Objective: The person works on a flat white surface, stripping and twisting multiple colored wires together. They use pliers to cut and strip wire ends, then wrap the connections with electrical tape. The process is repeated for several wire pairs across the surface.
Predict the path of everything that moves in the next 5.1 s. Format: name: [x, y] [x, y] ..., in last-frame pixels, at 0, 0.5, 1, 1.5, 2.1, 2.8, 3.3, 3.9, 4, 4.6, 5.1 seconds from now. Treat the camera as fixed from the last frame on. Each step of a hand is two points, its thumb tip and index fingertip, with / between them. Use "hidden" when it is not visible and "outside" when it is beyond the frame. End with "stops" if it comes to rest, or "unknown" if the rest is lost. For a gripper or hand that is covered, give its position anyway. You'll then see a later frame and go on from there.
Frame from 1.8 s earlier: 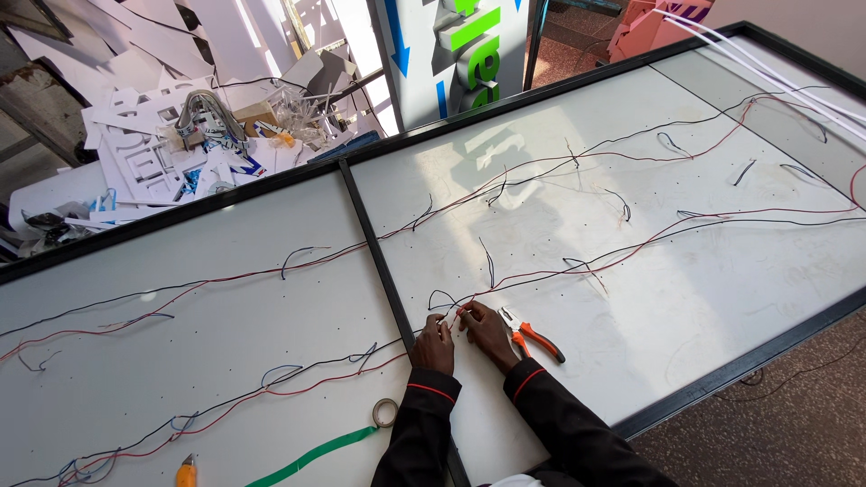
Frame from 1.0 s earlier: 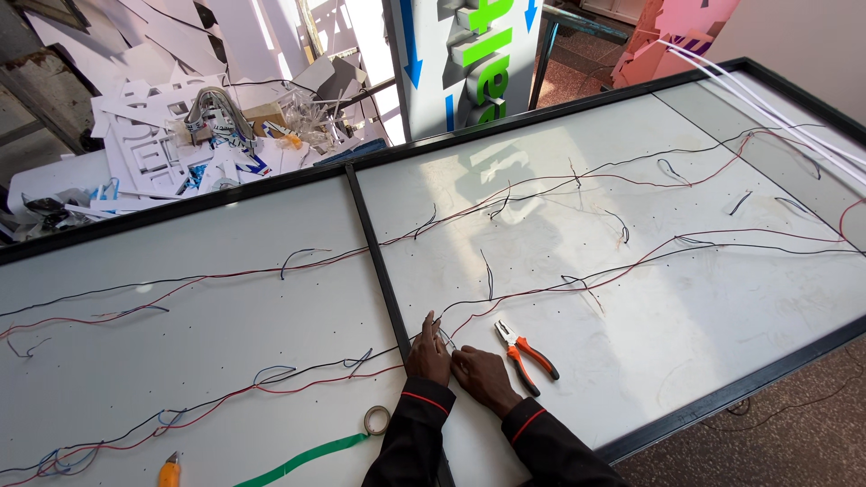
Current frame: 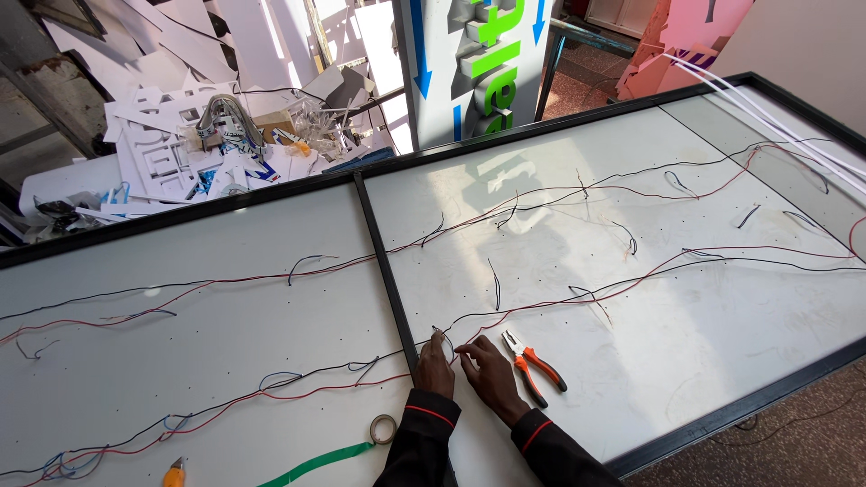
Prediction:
left hand: [437, 360]/[442, 331] [442, 354]/[444, 333] [447, 349]/[446, 331] [448, 350]/[453, 336] [450, 356]/[455, 338] [452, 356]/[448, 335] [450, 357]/[448, 338] [451, 356]/[450, 337] [452, 357]/[451, 340] [455, 357]/[456, 354] [450, 355]/[453, 353]
right hand: [461, 355]/[454, 351] [466, 334]/[462, 330] [450, 364]/[457, 360] [453, 362]/[456, 365] [462, 345]/[462, 349] [453, 343]/[452, 343] [451, 347]/[450, 346] [452, 345]/[451, 343] [453, 343]/[453, 342] [454, 340]/[453, 342] [460, 357]/[461, 359]

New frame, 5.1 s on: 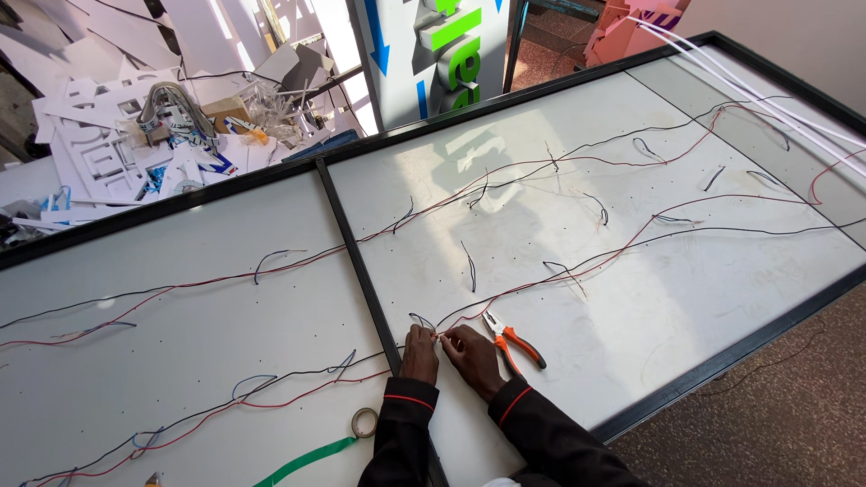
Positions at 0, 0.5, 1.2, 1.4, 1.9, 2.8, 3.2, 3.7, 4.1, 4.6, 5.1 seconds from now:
right hand: [441, 338]/[442, 340] [439, 336]/[439, 336] [438, 325]/[439, 325] [438, 324]/[438, 321] [437, 343]/[437, 338] [441, 322]/[442, 321] [441, 322]/[438, 320] [441, 340]/[442, 331] [443, 332]/[442, 334] [442, 320]/[443, 323] [443, 324]/[441, 326]

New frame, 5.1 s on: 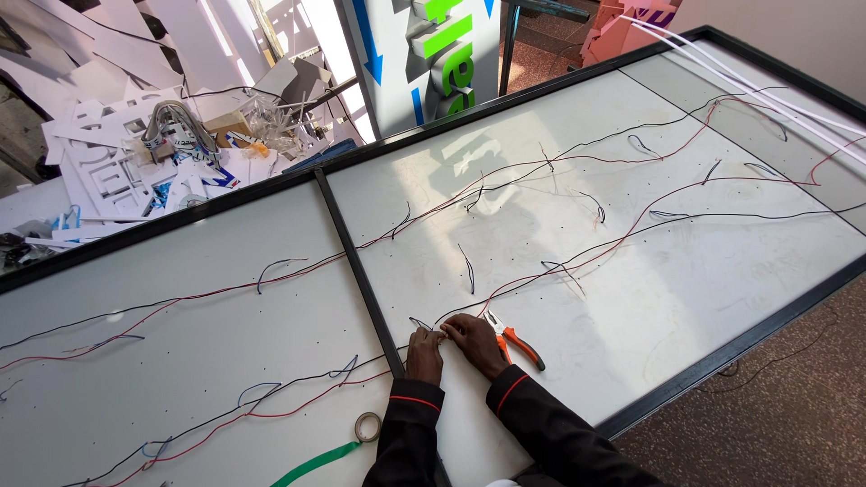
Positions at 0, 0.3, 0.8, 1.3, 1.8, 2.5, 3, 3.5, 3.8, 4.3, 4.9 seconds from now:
right hand: [441, 325]/[440, 327] [445, 343]/[447, 344] [440, 344]/[442, 343] [443, 336]/[445, 337] [438, 328]/[443, 329] [450, 322]/[450, 328] [432, 336]/[434, 338] [432, 328]/[434, 328] [438, 324]/[440, 322] [435, 330]/[431, 333] [429, 336]/[432, 332]

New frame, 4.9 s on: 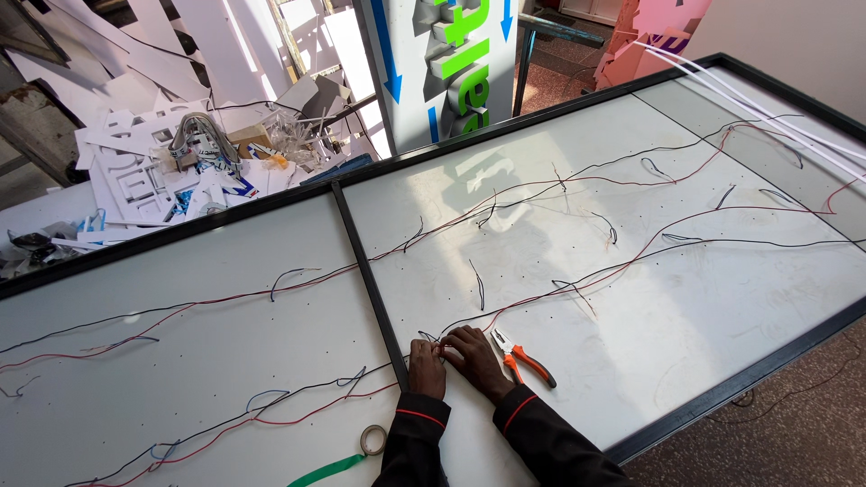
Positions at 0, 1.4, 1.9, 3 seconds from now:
right hand: [437, 350]/[440, 347] [441, 342]/[446, 356] [439, 350]/[441, 344] [450, 334]/[448, 337]

